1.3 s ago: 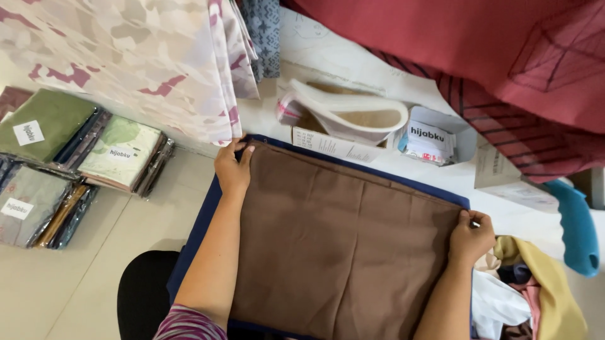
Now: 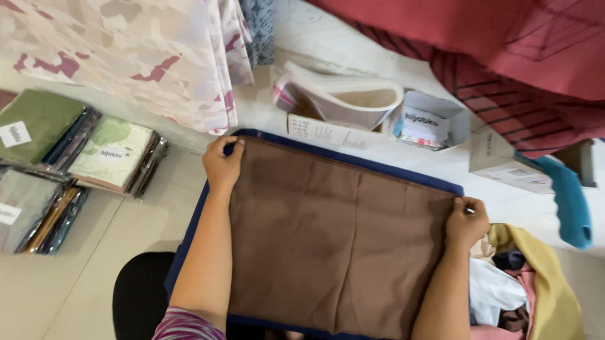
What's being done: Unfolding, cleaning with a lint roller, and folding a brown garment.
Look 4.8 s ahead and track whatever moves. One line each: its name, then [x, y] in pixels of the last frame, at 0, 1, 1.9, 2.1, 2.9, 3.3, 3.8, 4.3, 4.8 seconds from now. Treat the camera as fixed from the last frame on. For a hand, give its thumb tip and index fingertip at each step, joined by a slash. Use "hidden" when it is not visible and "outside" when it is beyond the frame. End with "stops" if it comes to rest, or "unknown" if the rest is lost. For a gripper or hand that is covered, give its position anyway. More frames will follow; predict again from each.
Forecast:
brown garment: [338, 241] outside hidden hidden [336, 274] [336, 269] [336, 271] stops
left hand: [241, 142]/[238, 140] [161, 178]/[157, 174] unknown
right hand: [460, 199]/[463, 201] outside unknown

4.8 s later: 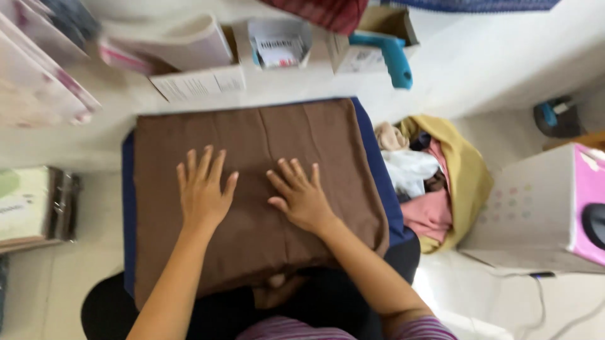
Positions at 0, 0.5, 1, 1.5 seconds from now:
left hand: [232, 173]/[219, 152] [181, 208]/[159, 187] [151, 284]/[135, 283] [149, 285]/[140, 285]
right hand: [275, 198]/[275, 169] [369, 186]/[382, 167] [382, 229]/[394, 236] [390, 225]/[395, 228]

